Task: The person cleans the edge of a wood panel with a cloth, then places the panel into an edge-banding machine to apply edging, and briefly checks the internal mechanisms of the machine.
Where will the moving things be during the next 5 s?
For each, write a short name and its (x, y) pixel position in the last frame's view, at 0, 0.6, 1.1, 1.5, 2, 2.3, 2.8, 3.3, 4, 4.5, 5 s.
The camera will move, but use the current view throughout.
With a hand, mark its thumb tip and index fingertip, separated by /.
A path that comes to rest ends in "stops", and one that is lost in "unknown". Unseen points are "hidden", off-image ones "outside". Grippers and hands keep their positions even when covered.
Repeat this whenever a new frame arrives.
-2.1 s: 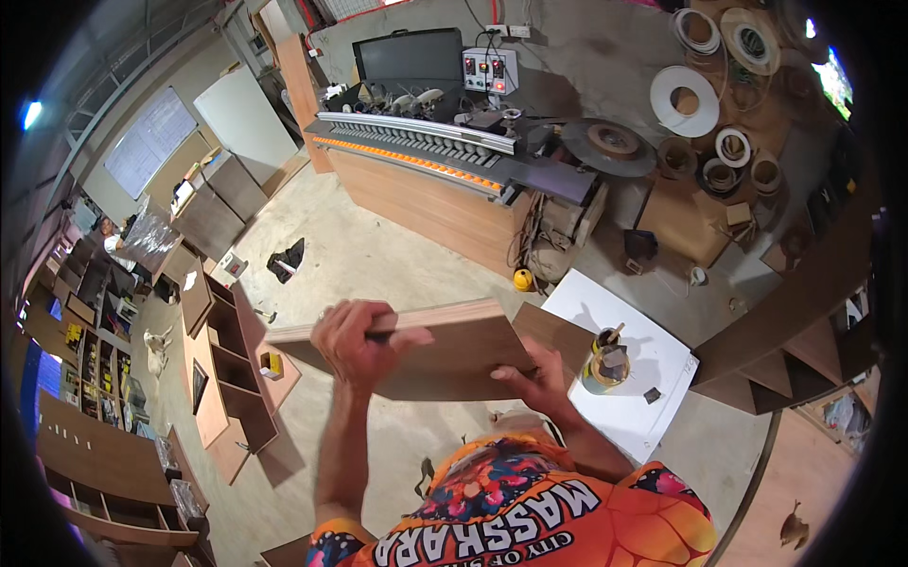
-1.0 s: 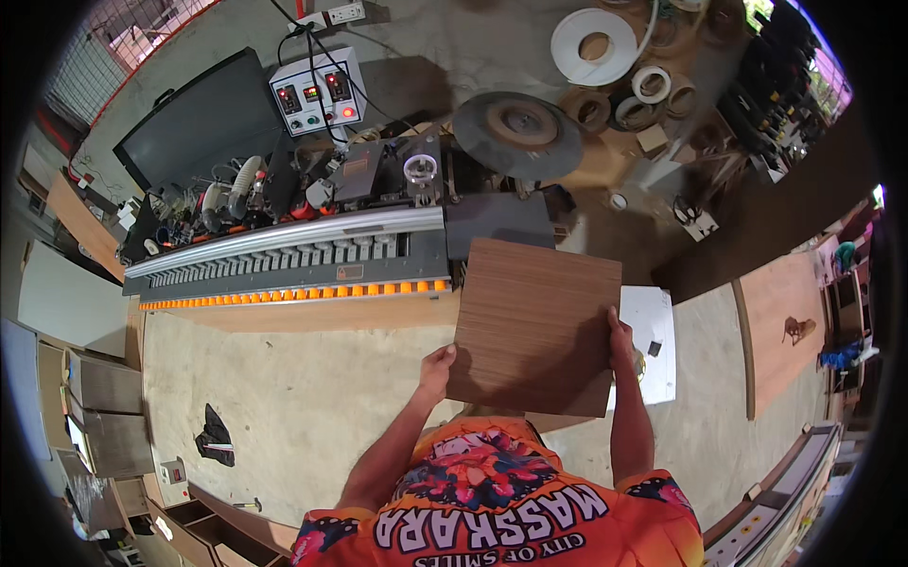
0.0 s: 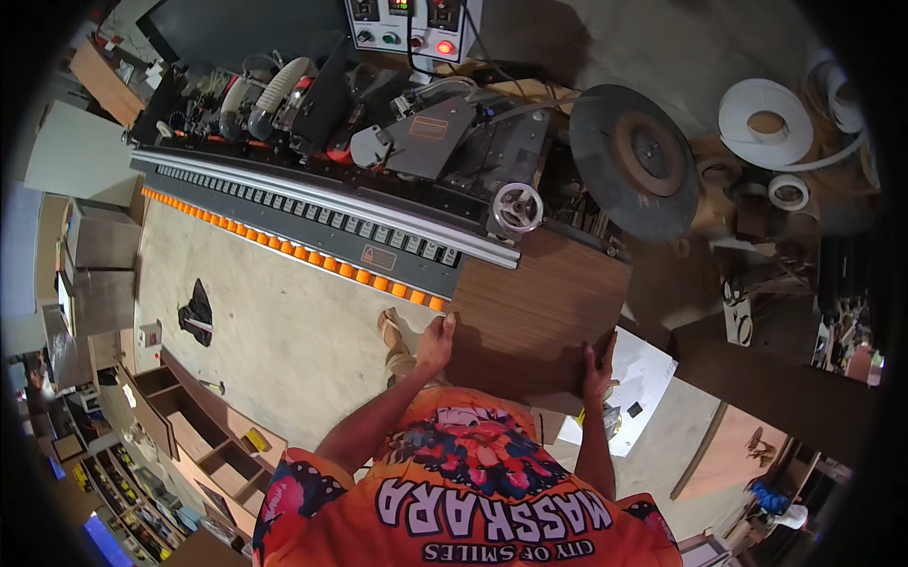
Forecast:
brown wood panel: (533, 318) (518, 319) (506, 320) (493, 314) (476, 305) (469, 303) (444, 300) (423, 299) (398, 290) (383, 286) (368, 277)
left hand: (451, 316)/(446, 327) (432, 309)/(430, 321) (423, 306)/(422, 317) (412, 300)/(409, 311) (396, 292)/(393, 307) (387, 288)/(389, 298) (368, 279)/(370, 291) (361, 298)/(345, 290) (392, 340)/(398, 348) (375, 333)/(382, 344) (358, 327)/(368, 339)
right hand: (589, 349)/(614, 334) (571, 345)/(600, 330) (563, 343)/(594, 328) (552, 338)/(585, 324) (538, 332)/(570, 316) (531, 328)/(560, 312) (514, 323)/(545, 306) (478, 350)/(522, 317) (432, 220)/(431, 218) (449, 13)/(459, 20) (454, 10)/(462, 17)

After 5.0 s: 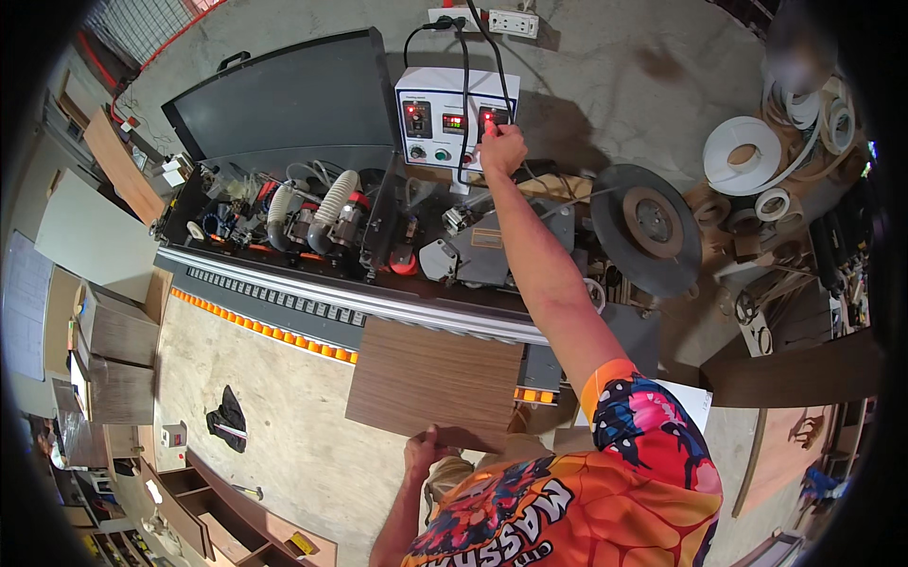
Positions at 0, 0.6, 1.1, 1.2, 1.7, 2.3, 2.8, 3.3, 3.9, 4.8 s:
brown wood panel: (434, 380) (413, 378) (397, 375) (393, 373) (377, 368) (363, 365) (345, 364) (337, 357) (321, 355) (296, 343)
left hand: (433, 426)/(440, 436) (411, 421)/(418, 432) (395, 416)/(403, 426) (392, 415)/(400, 426) (376, 407)/(386, 418) (359, 404)/(368, 414) (341, 403)/(352, 412) (332, 397)/(341, 408) (318, 389)/(327, 404) (307, 380)/(309, 379)
right hand: (489, 125)/(495, 130) (485, 123)/(493, 129) (470, 256)/(470, 255) (460, 303)/(460, 300) (421, 369)/(422, 363) (418, 158)/(418, 161) (404, 126)/(408, 129) (362, 163)/(364, 165) (366, 413)/(372, 413) (325, 414)/(333, 409)

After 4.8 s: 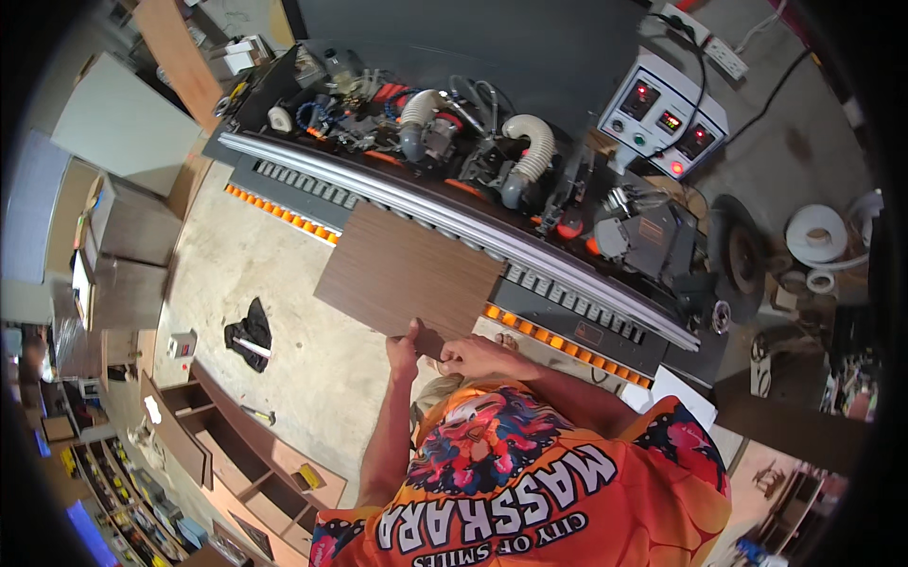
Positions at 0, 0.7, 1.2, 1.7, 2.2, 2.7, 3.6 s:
brown wood panel: (407, 276) (390, 269) (376, 259) (364, 254) (345, 254) (337, 250) (314, 240)
clear plastic bottle: (339, 69) (339, 69) (339, 69) (339, 69) (339, 69) (348, 69) (268, 155)
left hand: (416, 322)/(414, 320) (395, 309)/(393, 304) (379, 295)/(374, 290) (367, 292)/(367, 289) (348, 291)/(348, 288) (341, 288)/(339, 289) (323, 274)/(322, 274)
right hand: (445, 368)/(449, 361) (435, 369)/(440, 365) (420, 366)/(425, 360) (365, 359)/(375, 355) (298, 233)/(299, 231) (338, 77)/(364, 63) (262, 128)/(275, 146)

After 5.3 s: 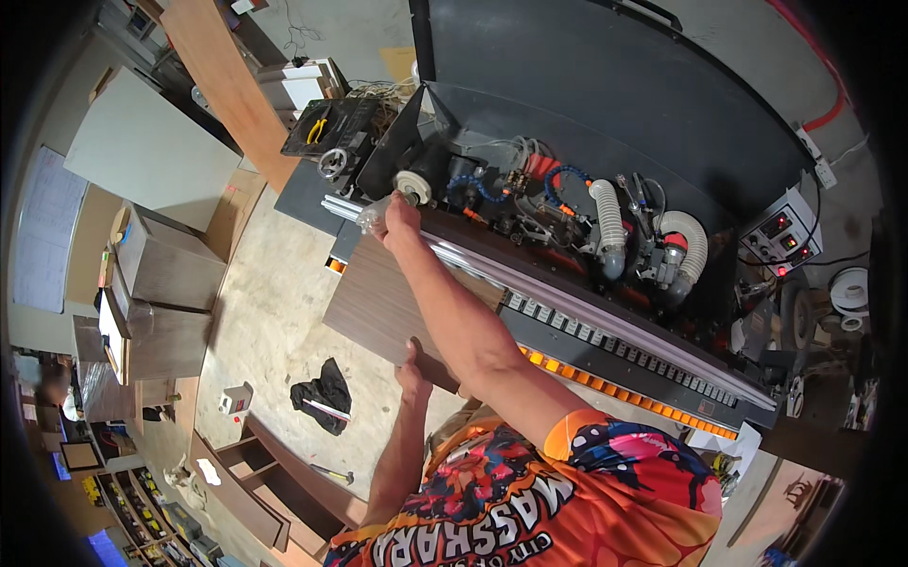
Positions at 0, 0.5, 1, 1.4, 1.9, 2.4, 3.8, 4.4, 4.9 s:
brown wood panel: (403, 309) (390, 294) (385, 292) (375, 284) (362, 283) (351, 273) (315, 263) (291, 352) (320, 392)
clear plastic bottle: (377, 217) (395, 211) (465, 155) (465, 148) (453, 170) (450, 173) (479, 114) (482, 123) hidden
left hand: (411, 342)/(411, 336) (396, 328)/(398, 326) (375, 324)/(378, 325) (363, 320)/(367, 321) (347, 316)/(360, 323) (334, 307)/(346, 311) (289, 315)/(310, 325) (296, 422)/(306, 404) (344, 455)/(353, 433)
right hand: (399, 189)/(389, 202) (405, 182)/(399, 196) (450, 157)/(457, 139) (478, 162)/(461, 140) (466, 176)/(448, 165) (464, 180)/(445, 169) (475, 124)/(488, 106) (471, 120)/(499, 112) (456, 110)/(472, 99)

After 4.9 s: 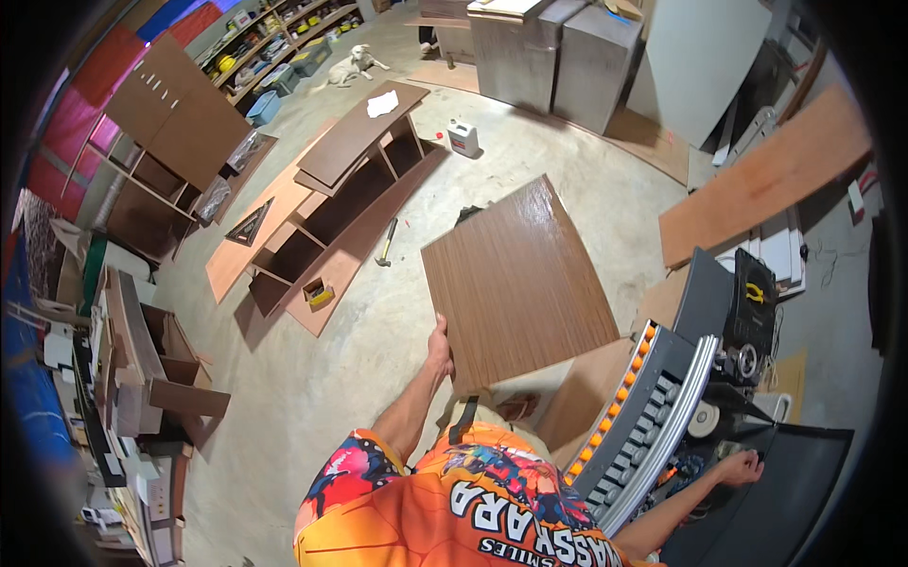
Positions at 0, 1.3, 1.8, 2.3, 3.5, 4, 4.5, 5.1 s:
brown wood panel: (514, 288) (228, 218) (252, 154) (280, 125) (253, 102) (244, 113) (243, 134) (230, 123)
white cloth: (382, 103) (382, 103) (382, 103) (381, 109) (267, 46) (269, 111) (257, 142) (265, 133)
left hand: (442, 312)/(464, 317) (201, 263)/(192, 270) (225, 182)/(218, 188) (251, 125)/(241, 134) (235, 84)/(216, 104) (219, 107)/(213, 117) (212, 135)/(205, 144) (199, 107)/(192, 116)
right hand: (754, 449)/(758, 460) (296, 272)/(291, 277) (317, 215)/(319, 223) (380, 121)/(389, 109) (278, 55)/(263, 67) (269, 128)/(267, 143) (256, 162)/(257, 176) (263, 168)/(265, 181)

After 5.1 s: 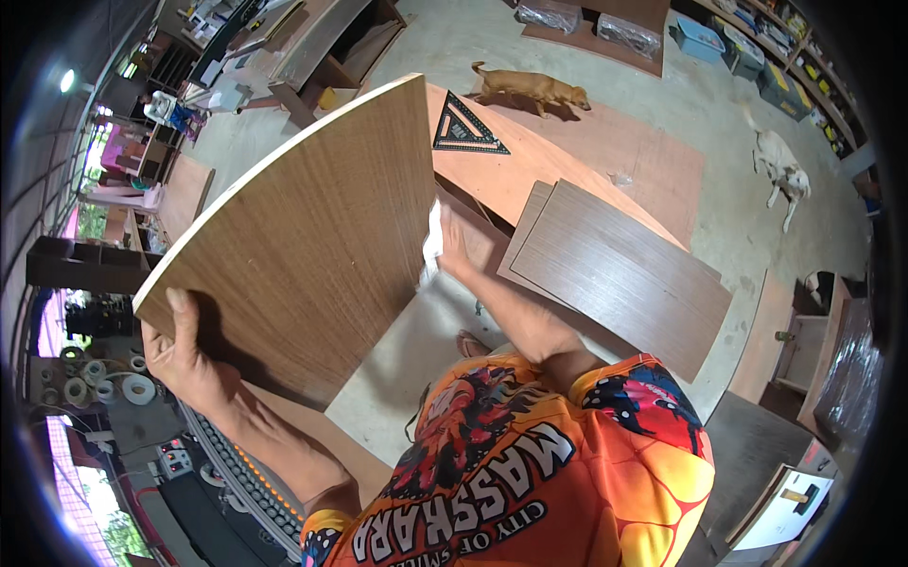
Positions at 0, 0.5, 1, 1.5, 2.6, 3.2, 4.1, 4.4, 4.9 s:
brown wood panel: (305, 252) (340, 227) (327, 282) (223, 342) (210, 336) (186, 340) (193, 365) stops
white cloth: (431, 241) (461, 137) (591, 246) (438, 268) hidden hidden hidden hidden hidden
left hand: (174, 296)/(172, 286) (163, 308)/(163, 297) (189, 365)/(189, 361) (186, 422)/(183, 415) (212, 381)/(217, 380) (197, 374)/(201, 376) (202, 381)/(213, 373) (204, 386)/(217, 375) (207, 387)/(223, 376)
right hand: (435, 205)/(428, 210) (415, 139)/(414, 128) (555, 241)/(579, 237) (279, 281)/(278, 266) (202, 293)/(212, 298) (171, 312)/(178, 316) (180, 350)/(180, 351) stops

